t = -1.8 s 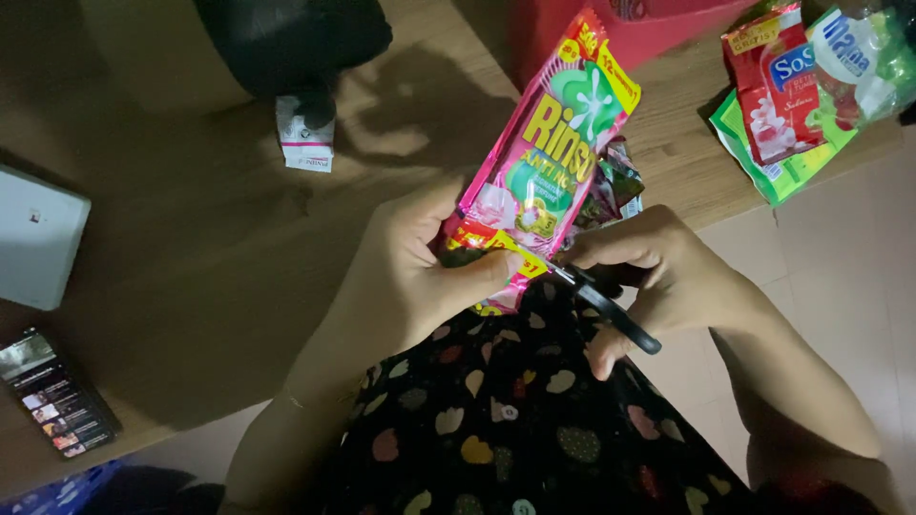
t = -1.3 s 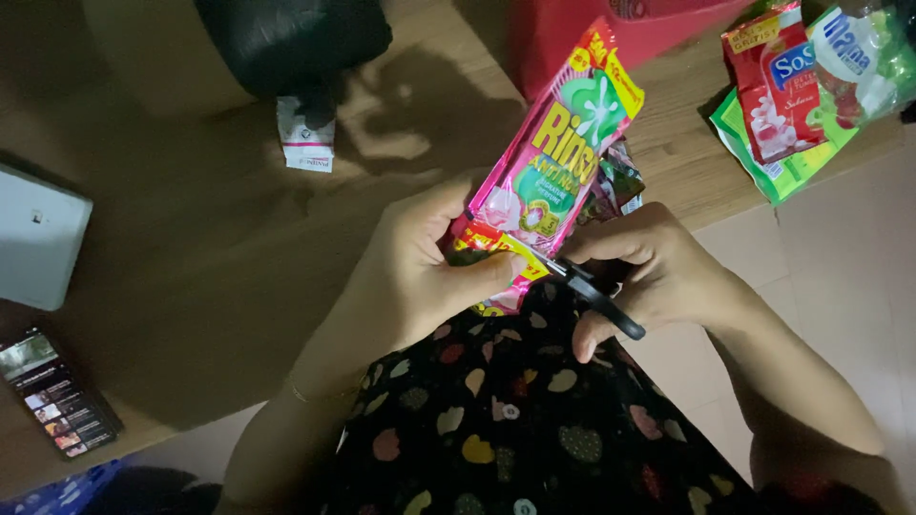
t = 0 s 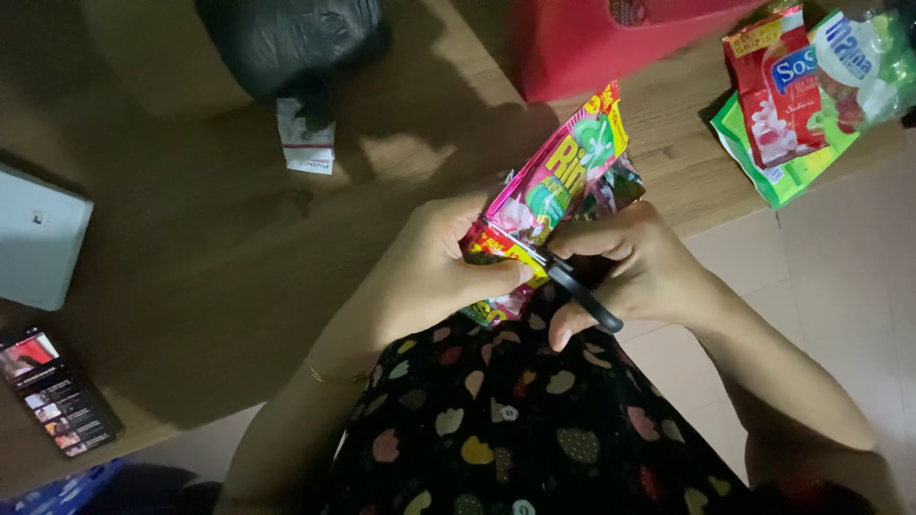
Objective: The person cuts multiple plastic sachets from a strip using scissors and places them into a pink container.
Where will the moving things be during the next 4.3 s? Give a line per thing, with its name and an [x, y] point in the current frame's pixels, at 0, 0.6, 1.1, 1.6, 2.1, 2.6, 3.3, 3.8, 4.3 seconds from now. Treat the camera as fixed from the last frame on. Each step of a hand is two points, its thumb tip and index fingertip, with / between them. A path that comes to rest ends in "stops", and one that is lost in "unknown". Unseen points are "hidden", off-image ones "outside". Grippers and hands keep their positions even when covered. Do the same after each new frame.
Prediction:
black-handled scissors: [558, 272] [552, 255] [564, 171] [488, 133] [511, 125] outside outside outside outside
strip of Rinso sachets: [501, 279] [503, 279] [501, 228] [481, 209] [462, 171] [481, 172] [546, 143] [609, 174] [511, 180]
pink Rinso sachet: [558, 172] [547, 164] [499, 135] [485, 154] [478, 126] outside hidden hidden hidden
pink Rinso sachet: hidden hidden [403, 228] [219, 217] [291, 181] [311, 170] [391, 106] [507, 19] outside
left hand: [526, 271]/[541, 234] [519, 269]/[533, 241] [400, 199]/[394, 189] [196, 215]/[207, 198] [224, 150]/[248, 142] [242, 143]/[255, 136] [304, 70]/[301, 73] [451, 72]/[443, 23] [419, 134]/[416, 95]
right hand: [558, 350]/[559, 281] [545, 326]/[556, 276] [558, 197]/[545, 146] [496, 153]/[478, 108] [531, 140]/[504, 91] outside outside [527, 70]/outside outside

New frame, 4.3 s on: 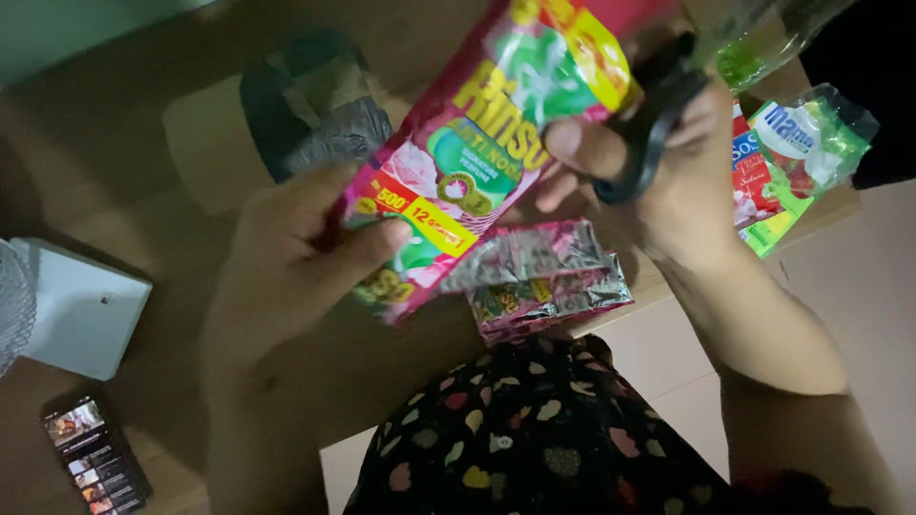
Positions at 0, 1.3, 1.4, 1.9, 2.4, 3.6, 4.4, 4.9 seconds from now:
black-handled scissors: [655, 107] [583, 325] [587, 326] [579, 326] [577, 335] [560, 328] [554, 334] [547, 329]
strip of Rinso sachets: [465, 265] [468, 294] [465, 294] [472, 299] [469, 302] [476, 310] [486, 321] [488, 329]
pink Rinso sachet: [494, 114] [531, 168] [525, 166] [541, 184] [513, 204] [523, 210] [542, 230] [542, 234]
left hand: [395, 237]/[393, 209] [459, 256]/[467, 216] [457, 253]/[467, 217] [473, 262]/[485, 235] [482, 281]/[484, 242] [500, 292]/[512, 256] [510, 314]/[531, 266] [515, 319]/[530, 271]
right hand: [567, 130]/[600, 88] [564, 372]/[572, 332] [565, 368]/[578, 330] [564, 384]/[560, 334] [567, 400]/[583, 344] [546, 389]/[569, 336] [540, 393]/[520, 321] [535, 388]/[513, 319]

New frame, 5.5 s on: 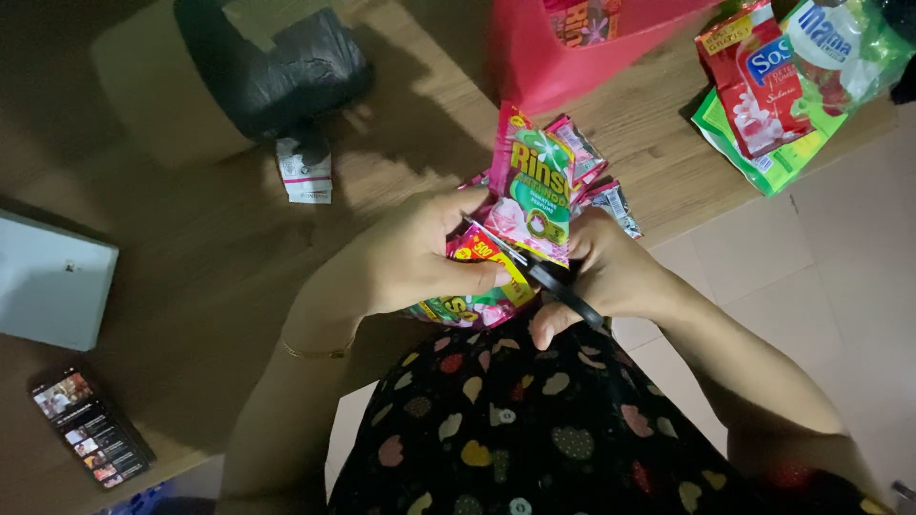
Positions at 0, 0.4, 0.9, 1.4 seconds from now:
black-handled scissors: [544, 278] [536, 271] [557, 199] hidden
strip of Rinso sachets: [479, 286] [470, 289] [396, 237] [418, 216]
pink Rinso sachet: [532, 186] [518, 175] [412, 145] [412, 145]
left hand: [505, 283]/[527, 230] [489, 292]/[516, 229] [373, 188]/[375, 193] [357, 222]/[342, 194]
right hand: [540, 349]/[525, 279] [527, 340]/[511, 272] [525, 237]/[545, 201] [454, 193]/[452, 172]

